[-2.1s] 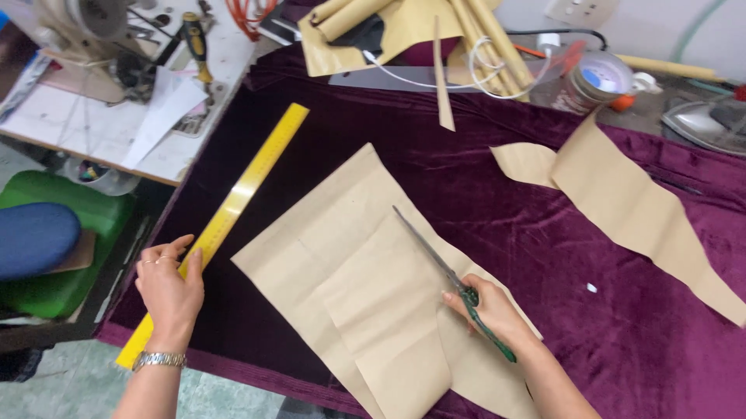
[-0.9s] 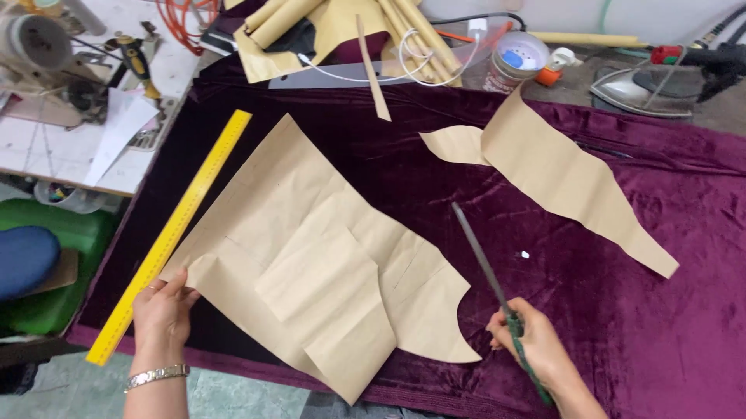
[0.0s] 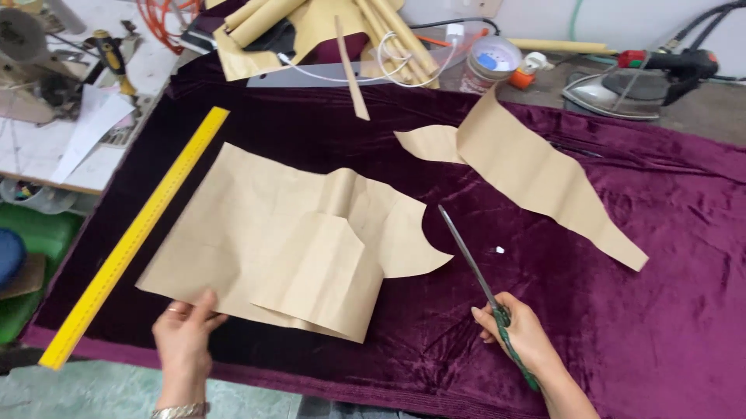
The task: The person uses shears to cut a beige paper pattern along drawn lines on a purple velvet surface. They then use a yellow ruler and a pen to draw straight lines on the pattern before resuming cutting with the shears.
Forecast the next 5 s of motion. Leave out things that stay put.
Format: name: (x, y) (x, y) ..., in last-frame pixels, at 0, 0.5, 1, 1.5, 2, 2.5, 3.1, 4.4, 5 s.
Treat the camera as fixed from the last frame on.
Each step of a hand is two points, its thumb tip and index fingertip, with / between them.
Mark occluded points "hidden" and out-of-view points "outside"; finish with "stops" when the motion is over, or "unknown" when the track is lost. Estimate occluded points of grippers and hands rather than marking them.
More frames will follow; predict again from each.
green-handled shears: (494, 305) (516, 306) (525, 330) (512, 329) (521, 319) (522, 308) (542, 266) (555, 230) (563, 238)
yellow ruler: (135, 235) (135, 235) (135, 235) (135, 235) (135, 235) (135, 235) (135, 235) (141, 215) (141, 213)
large beige paper pattern: (286, 244) (277, 251) (267, 259) (295, 298) (289, 308) stops
black pen: (577, 150) (577, 150) (577, 150) (577, 150) (577, 150) (577, 150) (577, 150) (577, 150) (555, 146)
right hand: (472, 309)/(484, 319) (491, 308)/(501, 318) (500, 331)/(510, 342) (492, 334)/(508, 346) (507, 325)/(524, 337) (510, 318)/(523, 326) (527, 291)/(543, 274) (538, 255)/(541, 245) (566, 163)/(563, 157)

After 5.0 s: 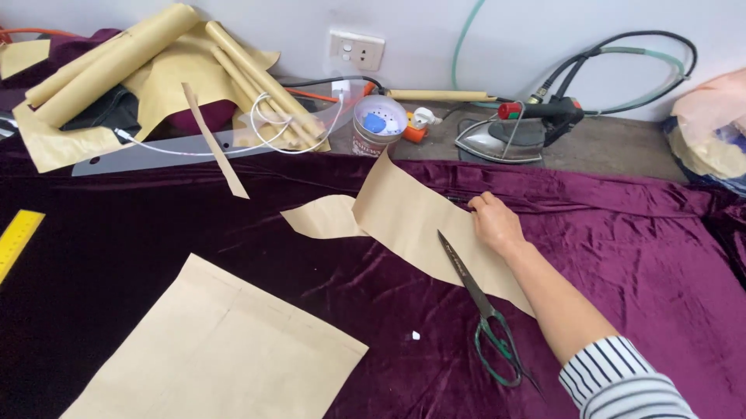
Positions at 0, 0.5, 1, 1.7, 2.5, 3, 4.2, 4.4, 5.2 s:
yellow ruler: outside outside (139, 318) (271, 332) (268, 320) (263, 313) (265, 307) (265, 307) (277, 321)
black pen: (462, 204) (467, 197) (438, 247) (333, 344) (367, 352) (373, 349) (383, 352) (383, 351) (396, 350)
right hand: (475, 215)/(472, 208) (476, 203)/(478, 192) (438, 247)/(428, 243) (333, 371)/(323, 344) (360, 383)/(361, 358) (360, 388)/(366, 360) (369, 386)/(374, 361) (368, 386)/(375, 361) (382, 395)/(388, 368)

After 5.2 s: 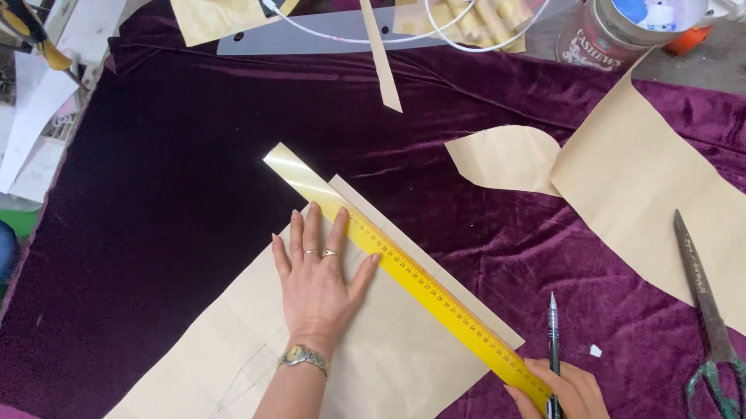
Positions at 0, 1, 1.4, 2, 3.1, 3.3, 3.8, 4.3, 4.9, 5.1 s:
yellow ruler: (413, 279) (419, 278) (417, 277) (413, 276) (403, 267) (401, 267) (407, 274) stops
black pen: (554, 355) (383, 188) (367, 189) (376, 196) (365, 182) (391, 201) (537, 332) (561, 364) (572, 366) (569, 358)
left hand: (378, 254)/(342, 208) (400, 267)/(348, 209) (406, 277)/(348, 211) (411, 281)/(348, 212) (413, 287)/(346, 214) (413, 288)/(346, 215) (423, 292)/(342, 219) (420, 290)/(341, 207) stops
right hand: (507, 385)/(527, 362) (374, 193)/(363, 180) (350, 192)/(341, 182) (363, 199)/(353, 191) (353, 186)/(344, 178) (376, 204)/(366, 200) (512, 326)/(498, 319) (537, 360)/(524, 351) (548, 363)/(537, 357) (546, 355)/(535, 350)

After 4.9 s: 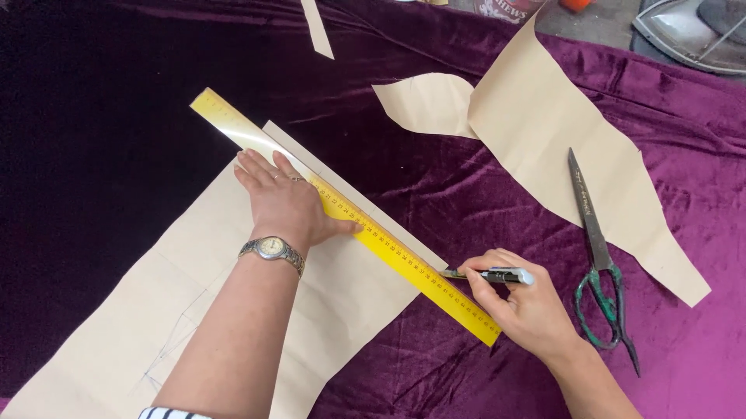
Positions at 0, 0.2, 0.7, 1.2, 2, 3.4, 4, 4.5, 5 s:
yellow ruler: (347, 215) (349, 216) (347, 211) (343, 207) (347, 212) (352, 196) (637, 86) (657, 134) (657, 134)
large beige paper pattern: (216, 320) (216, 320) (216, 320) (216, 320) (216, 320) (216, 320) (216, 320) (214, 334) (190, 383)
black pen: (487, 275) (485, 268) (355, 158) (305, 127) (490, 270) (462, 277) (687, 220) (513, 227) (439, 242)
left hand: (362, 231)/(282, 155) (364, 229)/(282, 153) (364, 227)/(284, 158) (363, 227)/(283, 159) (369, 227)/(282, 158) (169, 326)/(113, 305) (138, 368)/(115, 368) (137, 415)/(122, 411) outside
right hand: (468, 274)/(460, 273) (466, 268)/(459, 268) (340, 163)/(334, 160) (297, 135)/(287, 127) (469, 262)/(458, 265) (449, 300)/(450, 275) (640, 217)/(666, 211) (491, 221)/(491, 223) (419, 244)/(429, 243)

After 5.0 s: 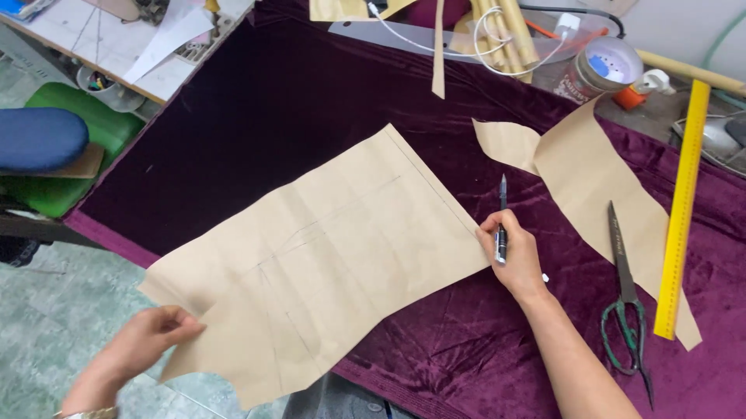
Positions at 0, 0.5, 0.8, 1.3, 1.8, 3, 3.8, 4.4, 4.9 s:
large beige paper pattern: (303, 268) (333, 248) (344, 241) (315, 233) stops
black pen: (502, 220) (580, 271) (567, 289) (603, 227) (612, 163) (610, 192) stops
left hand: (199, 328)/(192, 336) (195, 254)/(183, 263) (242, 233)/(229, 243) (398, 258)/(393, 220) (407, 275)/(416, 246) (486, 365)/(505, 359) (454, 336)/(470, 316) (397, 261)/(404, 232) (398, 258)/(402, 226)
right hand: (479, 232)/(488, 232) (549, 265)/(558, 272) (540, 289)/(548, 293) (596, 261)/(589, 218) (581, 195)/(567, 165) (470, 345)/(468, 342) (566, 318)/(566, 308) (620, 340)/(636, 321) (612, 343)/(632, 321)

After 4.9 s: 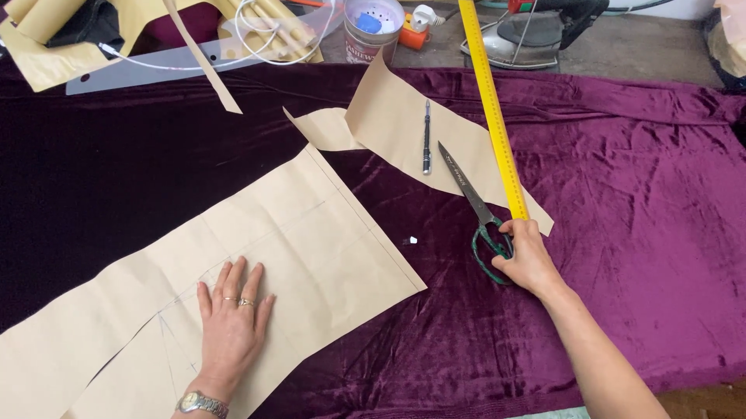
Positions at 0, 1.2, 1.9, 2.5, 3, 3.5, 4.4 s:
green-handled shears: (484, 214) (518, 237) (490, 327) (468, 326) (453, 321) stops
left hand: (271, 300)/(259, 266) (269, 300)/(258, 267) (318, 258)/(319, 231) (360, 247)/(366, 220) stops
right hand: (496, 260)/(503, 233) (514, 263)/(530, 233) (484, 341)/(499, 355) (516, 410)/(496, 359) (478, 359)/(464, 373) (478, 360)/(467, 371) (476, 357)/(469, 369)

